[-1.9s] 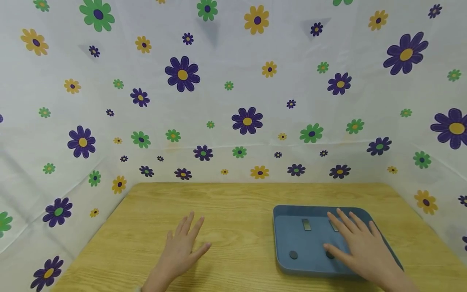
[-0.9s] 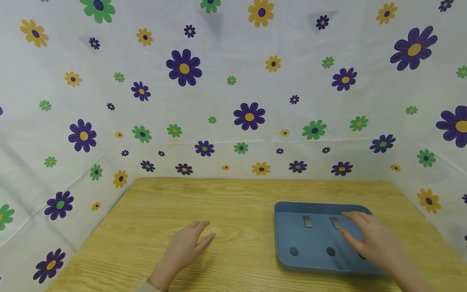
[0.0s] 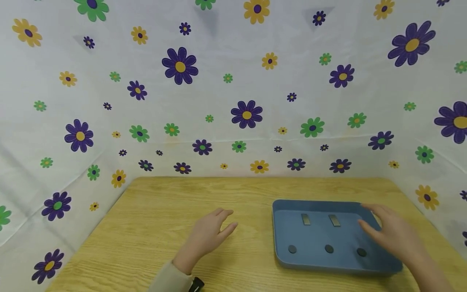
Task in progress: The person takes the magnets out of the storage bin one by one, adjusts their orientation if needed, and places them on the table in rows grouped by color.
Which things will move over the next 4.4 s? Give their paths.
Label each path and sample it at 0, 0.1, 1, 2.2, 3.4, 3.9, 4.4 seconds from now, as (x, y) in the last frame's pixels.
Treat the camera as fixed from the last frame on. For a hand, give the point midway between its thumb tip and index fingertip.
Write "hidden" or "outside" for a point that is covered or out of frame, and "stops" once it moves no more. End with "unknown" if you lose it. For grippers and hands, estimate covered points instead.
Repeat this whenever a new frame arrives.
left hand: (237, 215) (240, 215) (280, 207) (300, 210) (306, 215) stops
right hand: (355, 213) (356, 213) (363, 221) (366, 231) (373, 233) stops

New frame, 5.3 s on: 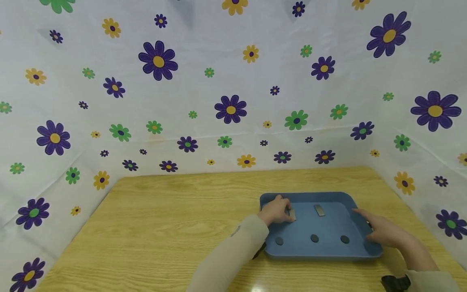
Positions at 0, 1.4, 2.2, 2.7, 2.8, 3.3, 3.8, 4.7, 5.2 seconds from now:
silver rectangular magnet: (292, 214) (293, 215) (294, 207) (284, 202) (280, 202) (267, 202) (259, 202) (247, 205) (243, 205)
left hand: (292, 213) (292, 213) (294, 207) (283, 202) (280, 202) (267, 201) (261, 201) (248, 204) (244, 204)

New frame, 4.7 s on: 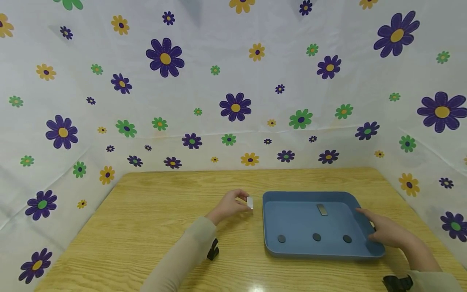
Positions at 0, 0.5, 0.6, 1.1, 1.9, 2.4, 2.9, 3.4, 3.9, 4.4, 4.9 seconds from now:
silver rectangular magnet: (250, 203) (246, 202) (246, 203) (245, 206) (242, 207) stops
left hand: (251, 201) (247, 201) (247, 201) (246, 203) (243, 206) stops

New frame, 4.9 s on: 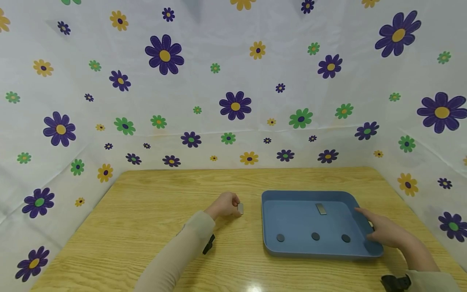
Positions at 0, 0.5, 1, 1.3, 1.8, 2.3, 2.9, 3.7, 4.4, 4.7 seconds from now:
left hand: (242, 208) (241, 208) (245, 201) (250, 193) (267, 189) (284, 185) (297, 182) (313, 186) (322, 196) (323, 201)

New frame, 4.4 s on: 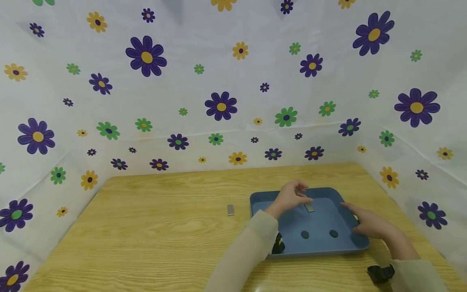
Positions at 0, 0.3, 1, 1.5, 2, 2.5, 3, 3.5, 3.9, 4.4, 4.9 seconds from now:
left hand: (309, 193) (310, 198) (310, 200) (309, 202) (310, 208) (308, 209) (310, 210) (308, 208) (308, 207) (306, 205) (308, 203)

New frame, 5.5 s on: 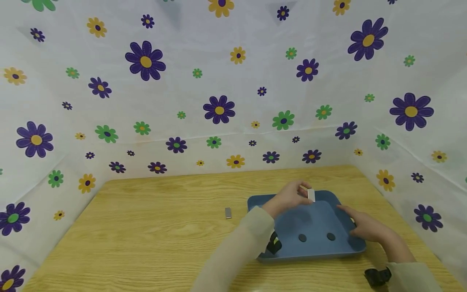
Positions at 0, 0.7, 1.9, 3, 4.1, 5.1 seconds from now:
silver rectangular magnet: (311, 195) (299, 191) (243, 199) (201, 207) (192, 214) (192, 216)
left hand: (311, 194) (299, 191) (244, 199) (204, 205) (195, 212) (208, 204)

